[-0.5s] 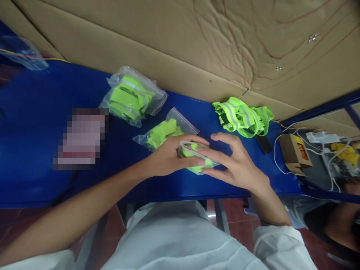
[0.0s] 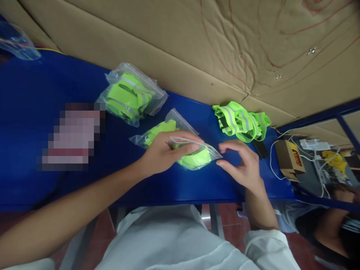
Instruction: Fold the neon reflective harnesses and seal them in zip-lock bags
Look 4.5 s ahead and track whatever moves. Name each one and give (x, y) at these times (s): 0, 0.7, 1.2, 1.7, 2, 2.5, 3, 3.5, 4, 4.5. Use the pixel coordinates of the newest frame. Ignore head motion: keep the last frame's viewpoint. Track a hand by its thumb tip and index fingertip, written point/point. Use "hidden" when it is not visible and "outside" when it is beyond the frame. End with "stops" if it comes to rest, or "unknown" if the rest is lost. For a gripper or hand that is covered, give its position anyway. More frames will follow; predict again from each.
clear zip-lock bag with neon harness: (194, 154) (195, 155) (195, 156) (196, 157) (196, 157) (196, 161) (198, 164) (199, 166) (201, 168) (198, 171)
left hand: (203, 149)/(204, 146) (202, 145)/(200, 147) (198, 138)/(202, 145) (198, 139)/(202, 147) (197, 138)/(203, 144) (200, 142)/(205, 148) (206, 158)/(207, 146) (208, 171)/(211, 150) (208, 173)/(210, 155) (208, 179)/(208, 133)
right hand: (214, 166)/(217, 150) (219, 154)/(220, 154) (218, 153)/(221, 154) (217, 157)/(219, 157) (218, 156)/(220, 154) (216, 157)/(219, 157) (214, 157)/(217, 157) (212, 159)/(214, 160) (209, 161)/(212, 161) (207, 160)/(207, 160)

